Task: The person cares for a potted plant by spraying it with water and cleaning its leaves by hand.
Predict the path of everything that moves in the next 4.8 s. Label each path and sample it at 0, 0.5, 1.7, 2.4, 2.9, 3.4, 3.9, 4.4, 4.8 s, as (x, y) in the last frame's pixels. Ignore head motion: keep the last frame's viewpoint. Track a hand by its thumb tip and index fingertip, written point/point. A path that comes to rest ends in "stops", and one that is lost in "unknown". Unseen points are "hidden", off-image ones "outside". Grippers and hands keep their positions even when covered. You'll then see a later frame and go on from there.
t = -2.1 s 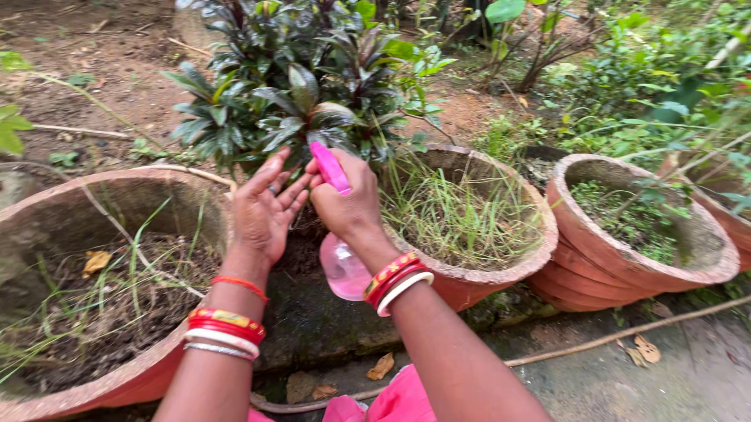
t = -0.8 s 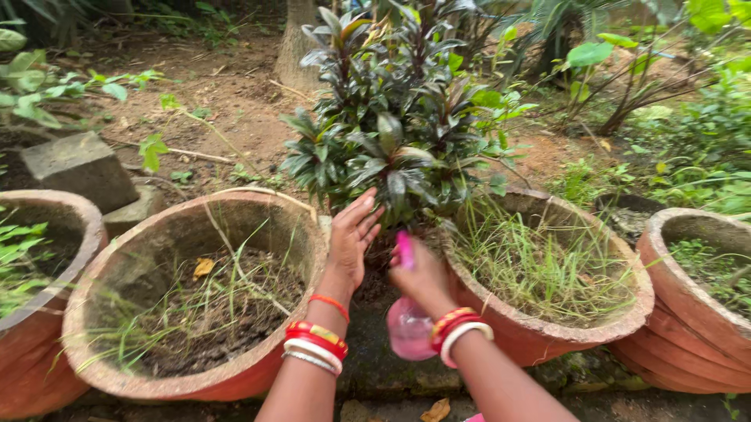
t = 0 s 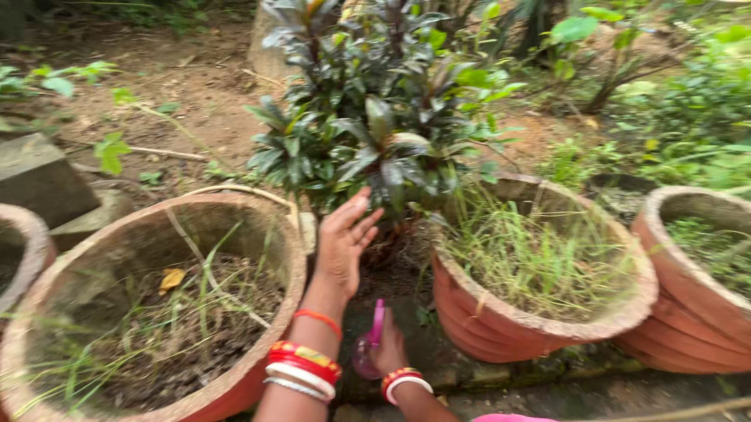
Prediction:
left hand: (358, 203)/(367, 188) (365, 217)/(367, 207) (388, 223)/(390, 213) (377, 222)/(379, 216) (389, 224)/(396, 225) (389, 225)/(400, 225) (374, 214)/(386, 224) (370, 229)/(376, 222) (371, 221)/(381, 224)
right hand: (365, 338)/(378, 316) (403, 209)/(407, 208) (403, 209)/(410, 208) (391, 216)/(391, 208) (386, 210)/(389, 211) (400, 198)/(401, 212) (400, 202)/(394, 210) (406, 201)/(396, 211) (410, 215)/(404, 210)

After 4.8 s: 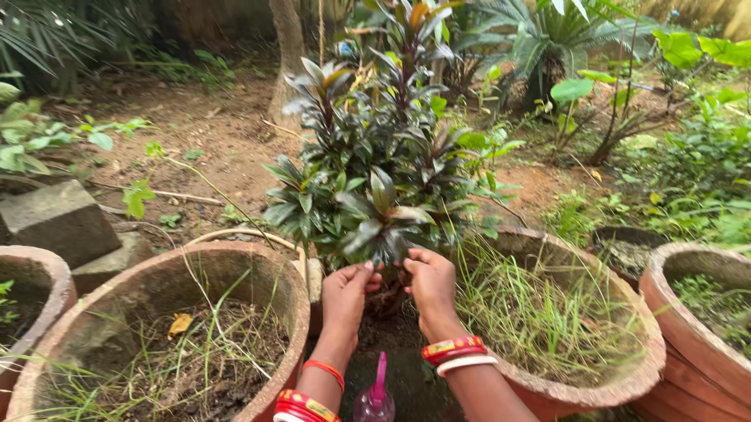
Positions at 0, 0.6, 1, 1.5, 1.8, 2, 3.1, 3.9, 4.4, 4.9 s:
left hand: (370, 264)/(380, 267) (375, 278)/(380, 267) (382, 266)/(380, 274) (374, 268)/(377, 273) (373, 272)/(374, 269) (376, 272)/(374, 267) (379, 254)/(366, 256) (372, 262)/(374, 259) (379, 262)/(363, 256) (373, 262)/(372, 256)
right hand: (407, 259)/(402, 254) (409, 249)/(407, 249) (393, 275)/(387, 271) (389, 264)/(387, 266) (395, 269)/(394, 275) (391, 255)/(401, 267) (415, 248)/(411, 247) (421, 242)/(414, 244) (391, 250)/(395, 247) (386, 251)/(385, 245)

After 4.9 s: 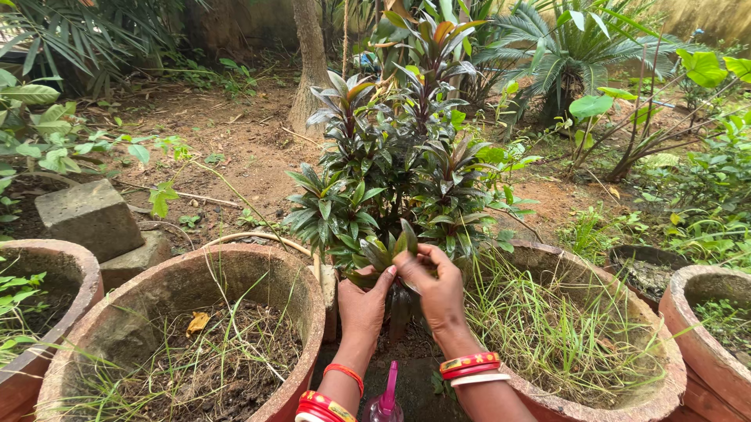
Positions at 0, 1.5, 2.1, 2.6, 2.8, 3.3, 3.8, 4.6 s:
left hand: (392, 270)/(392, 264) (402, 272)/(400, 265) (400, 271)/(398, 266) (392, 266)/(387, 265) (387, 264)/(385, 262) (385, 260)/(383, 255) stops
right hand: (406, 260)/(405, 254) (421, 259)/(422, 257) (418, 263)/(423, 255) (417, 264)/(425, 254) (440, 255)/(444, 250) (419, 257)/(425, 249) (426, 251)/(427, 246) (423, 258)/(428, 252)

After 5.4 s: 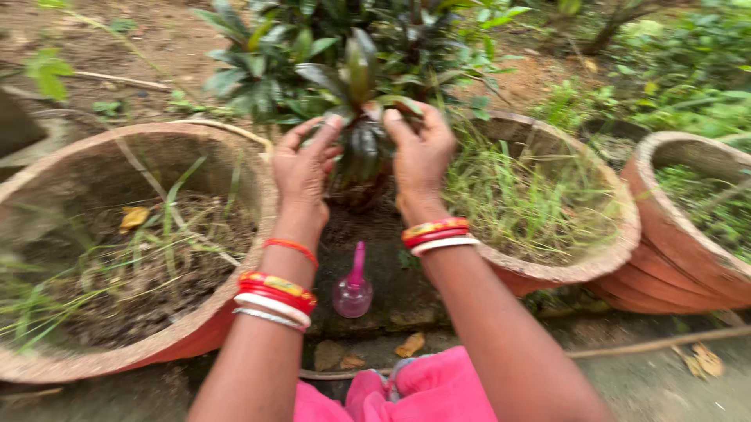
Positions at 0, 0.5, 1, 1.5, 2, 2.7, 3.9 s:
left hand: (332, 123)/(325, 118) (337, 126)/(331, 119) (333, 128)/(326, 117) (335, 128)/(330, 118) (343, 134)/(342, 125) (331, 134)/(332, 136) (346, 135)/(348, 137)
right hand: (391, 112)/(400, 101) (424, 104)/(426, 105) (437, 106)/(438, 108) (436, 116)/(438, 107) (408, 121)/(411, 108) (386, 133)/(388, 121) (386, 144)/(376, 125)

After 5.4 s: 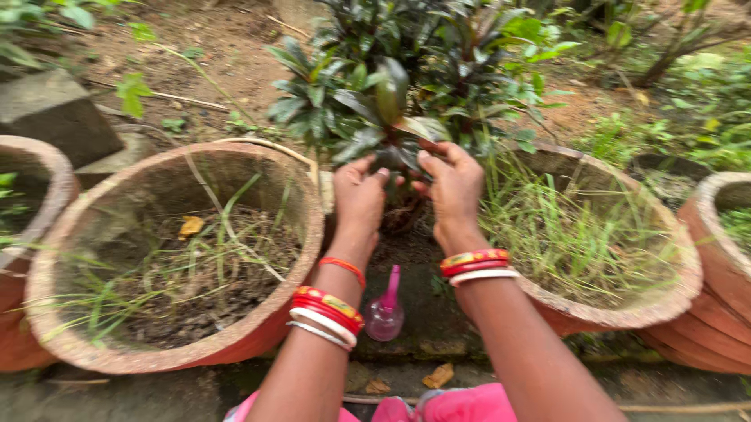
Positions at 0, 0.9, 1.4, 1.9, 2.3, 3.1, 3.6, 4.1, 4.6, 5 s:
left hand: (389, 167)/(395, 153) (396, 160)/(405, 162) (397, 166)/(401, 154) (382, 177)/(388, 156) (379, 149)/(362, 145) (387, 175)/(392, 169) (373, 162)/(382, 164) (386, 184)/(383, 180) (391, 184)/(384, 184) (373, 169)/(385, 171)
right hand: (424, 156)/(421, 142) (429, 154)/(433, 148) (437, 170)/(428, 148) (432, 161)/(436, 142) (415, 151)/(444, 130) (423, 148)/(437, 135) (426, 175)/(418, 156) (425, 159)/(421, 159) (430, 172)/(422, 164) (419, 176)/(416, 174)

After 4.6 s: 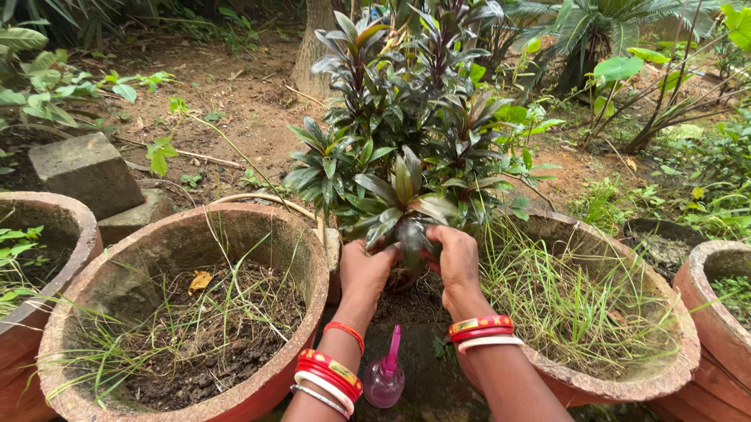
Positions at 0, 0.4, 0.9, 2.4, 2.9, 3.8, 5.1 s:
left hand: (396, 246)/(390, 245) (380, 232)/(391, 233) (404, 242)/(397, 243) (394, 249)/(392, 228) (379, 235)/(376, 219) (391, 231)/(394, 224) (382, 224)/(389, 229)
right hand: (433, 235)/(425, 227) (423, 237)/(420, 235) (412, 235)/(414, 231) (403, 247)/(406, 233) (406, 269)/(407, 252) (416, 249)/(412, 241) (420, 266)/(413, 253)

